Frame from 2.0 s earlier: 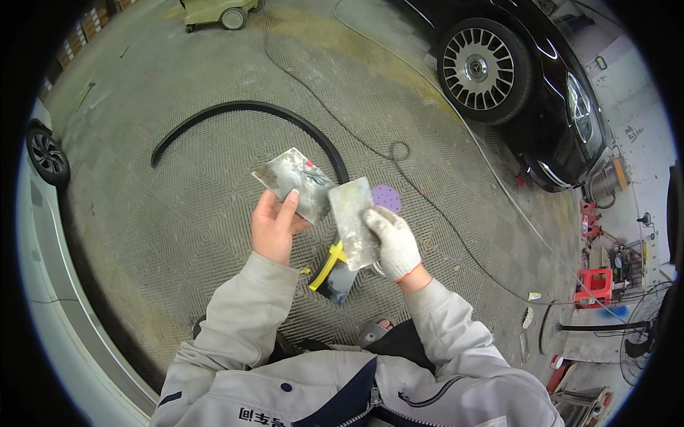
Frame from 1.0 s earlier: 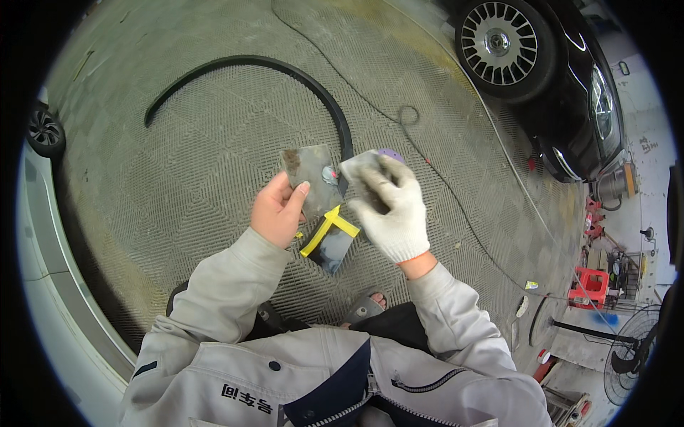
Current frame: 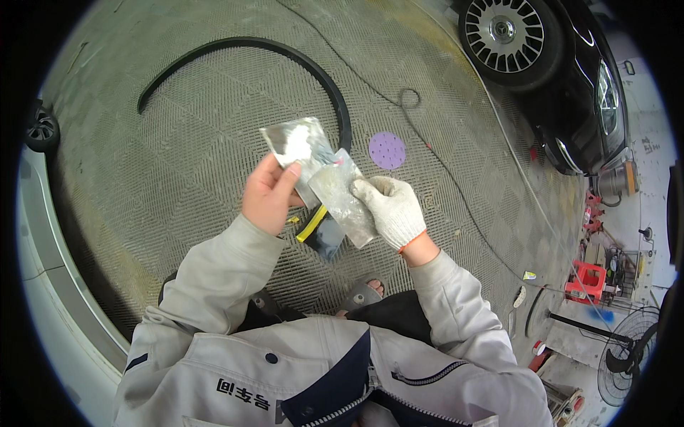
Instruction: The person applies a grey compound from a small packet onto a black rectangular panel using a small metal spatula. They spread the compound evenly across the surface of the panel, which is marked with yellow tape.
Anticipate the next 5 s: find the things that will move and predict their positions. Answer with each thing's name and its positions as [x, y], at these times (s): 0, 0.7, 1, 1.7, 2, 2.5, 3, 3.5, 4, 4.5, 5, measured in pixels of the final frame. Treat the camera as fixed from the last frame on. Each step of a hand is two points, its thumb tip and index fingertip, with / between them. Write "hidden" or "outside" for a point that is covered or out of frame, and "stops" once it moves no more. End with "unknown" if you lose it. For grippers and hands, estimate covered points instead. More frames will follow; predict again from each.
wide metal putty scraper: [301, 156] [306, 165] [308, 172] [294, 166] [301, 175] [317, 181] [294, 165] [295, 171] [300, 173] [301, 172] [281, 154]
narrow metal putty scraper: [345, 199] [361, 166] [348, 182] [352, 190] [352, 194] [369, 179] [354, 183] [346, 189] [346, 186] [333, 200] [371, 178]
left hand: [296, 163]/[303, 153] [297, 170]/[302, 162] [298, 176]/[303, 165] [286, 165]/[293, 156] [290, 169]/[299, 169] [308, 186]/[314, 177] [284, 167]/[292, 158] [288, 174]/[295, 163] [292, 179]/[296, 167] [296, 180]/[301, 170] [272, 158]/[276, 147]
right hand: [352, 187]/[352, 193] [348, 197]/[351, 163] [343, 210]/[345, 176] [342, 211]/[345, 180] [364, 184]/[351, 176] [383, 168]/[372, 166] [351, 202]/[354, 175] [338, 214]/[340, 176] [338, 217]/[343, 173] [340, 218]/[336, 189] [377, 174]/[369, 169]

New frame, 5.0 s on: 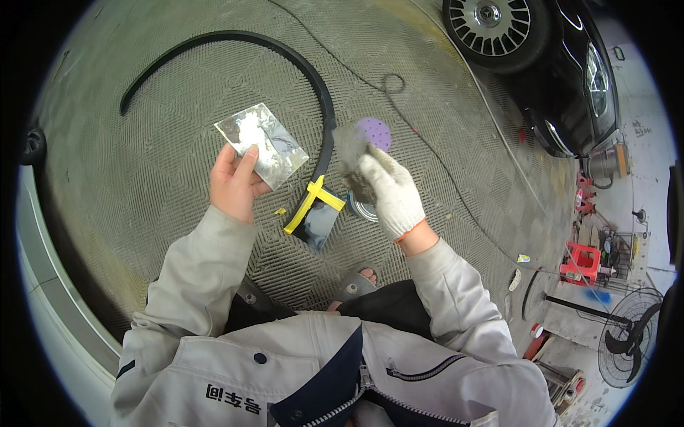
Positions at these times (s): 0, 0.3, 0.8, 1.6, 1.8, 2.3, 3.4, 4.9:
wide metal putty scraper: [262, 144] [265, 146] [285, 166] [269, 145] [266, 143] [289, 162] [288, 161] [278, 149]
narrow metal putty scraper: [356, 163] [322, 200] [329, 179] [357, 155] [333, 191] [334, 177] [337, 176] [315, 173]
left hand: [253, 148]/[256, 137] [261, 156]/[265, 141] [275, 166]/[282, 153] [262, 148]/[267, 139] [259, 147]/[263, 139] [278, 163]/[285, 149] [280, 167]/[283, 156] [273, 156]/[273, 156]
right hand: [362, 159]/[353, 154] [328, 192]/[329, 192] [320, 204]/[319, 167] [357, 161]/[357, 147] [343, 176]/[340, 180] [327, 199]/[321, 163] [329, 200]/[325, 165] [309, 201]/[309, 168]

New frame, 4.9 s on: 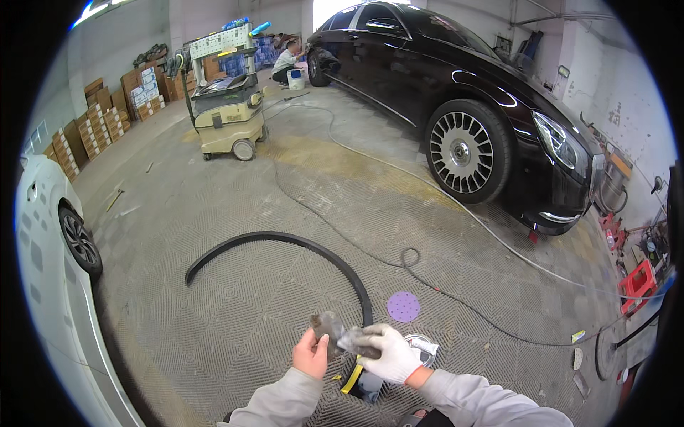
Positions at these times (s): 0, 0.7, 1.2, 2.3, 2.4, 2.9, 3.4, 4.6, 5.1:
wide metal putty scraper: [328, 331] [318, 327] [326, 336] [332, 332] [343, 342] [327, 337] [329, 338] [324, 335] [316, 331]
narrow metal putty scraper: [358, 344] [361, 355] [364, 340] [367, 354] [380, 337] [372, 333] [374, 341] [374, 337] [384, 347]
left hand: [325, 336]/[325, 336] [315, 335]/[316, 326] [320, 337]/[321, 329] [332, 340]/[336, 337] [339, 344]/[341, 343] [323, 338]/[324, 333] [318, 336]/[324, 331] [319, 338]/[319, 329] [307, 330]/[309, 325]
right hand: [356, 364]/[353, 341] [365, 348]/[365, 350] [362, 358]/[356, 337] [373, 345]/[374, 345] [389, 327]/[385, 323] [371, 350]/[369, 328] [372, 356]/[370, 336] [375, 352]/[375, 330] [390, 356]/[386, 347]

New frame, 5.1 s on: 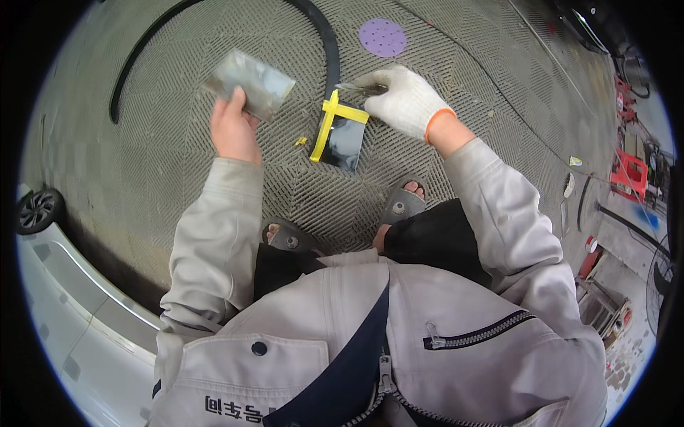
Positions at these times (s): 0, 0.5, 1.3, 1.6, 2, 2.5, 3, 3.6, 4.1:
wide metal putty scraper: [251, 84] [316, 94] [332, 92] stops
narrow metal putty scraper: [358, 89] [356, 142] [343, 143] [340, 164] [351, 135] [338, 160] [355, 135] [340, 164] [356, 137]
left hand: [235, 89]/[240, 80] [306, 91]/[320, 92] [322, 86]/[337, 88] stops
right hand: [369, 103]/[361, 89] [353, 154]/[354, 133] [335, 159]/[346, 139] [332, 179]/[340, 153] [341, 151]/[353, 136] [332, 177]/[340, 152] [348, 145]/[357, 131] [335, 180]/[342, 154] [347, 150]/[358, 135]

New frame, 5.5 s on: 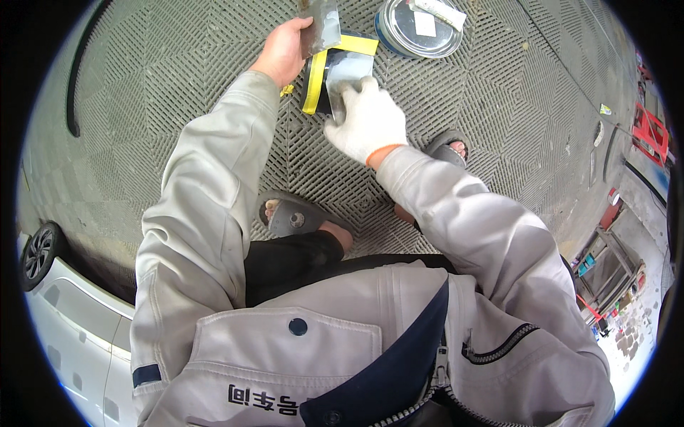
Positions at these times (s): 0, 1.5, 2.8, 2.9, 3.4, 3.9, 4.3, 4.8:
wide metal putty scraper: [320, 26] [316, 26] [318, 26] [318, 26] [319, 25] [320, 25] [320, 26] outside
narrow metal putty scraper: [341, 100] [357, 72] [347, 122] [348, 131] [360, 111] [364, 109] [358, 124] outside
left hand: [304, 18]/[325, 18] [303, 21]/[323, 21] [305, 20]/[325, 20] [304, 20]/[324, 20] [307, 19]/[324, 20] [306, 19]/[326, 20] [307, 19]/[321, 21] outside
right hand: [336, 120]/[344, 91] [346, 86]/[360, 65] [345, 145]/[351, 112] [347, 155]/[348, 122] [356, 134]/[365, 99] [361, 135]/[366, 101] [358, 149]/[358, 114] [458, 38]/outside

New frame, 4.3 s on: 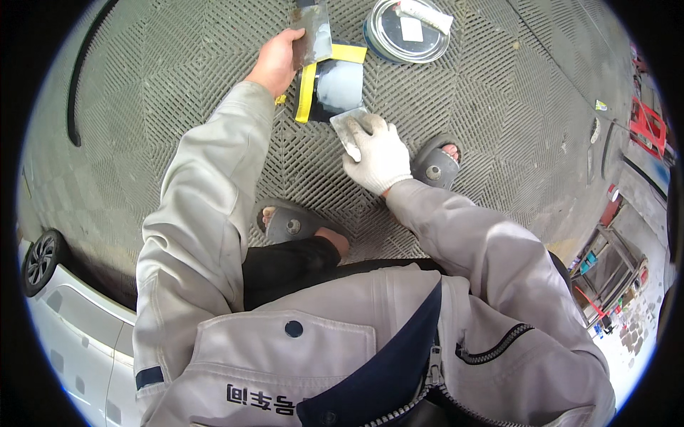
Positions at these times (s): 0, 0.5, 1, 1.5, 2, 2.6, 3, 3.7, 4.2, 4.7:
wide metal putty scraper: [311, 35] outside outside [251, 2] [264, 129] hidden hidden hidden [236, 136] [236, 136]
narrow metal putty scraper: [351, 131] [421, 4] [378, 9] [354, 62] [440, 118] [467, 103] [496, 82] [584, 93] [470, 43] [417, 67]
black wheel-arch trim with yellow-taped panel: [331, 84] [331, 84] [331, 84] [331, 84] [331, 84] [329, 85] [330, 80] [321, 160] [387, 102] [394, 94]
left hand: [298, 29]/[312, 30] outside outside [243, 8]/[249, 5] [256, 127]/[259, 125] [292, 61]/[288, 67] [291, 48]/[295, 62] [220, 73]/[265, 73] [304, 34]/[345, 50] [328, 37]/[359, 53]
right hand: [351, 156]/[350, 121] [436, 43]/outside [385, 45]/outside [379, 89]/[350, 53] [446, 145]/[433, 103] [475, 135]/[440, 89] [524, 80]/[466, 43] [633, 99]/[531, 20] [493, 120]/[424, 41] [428, 100]/[427, 68]

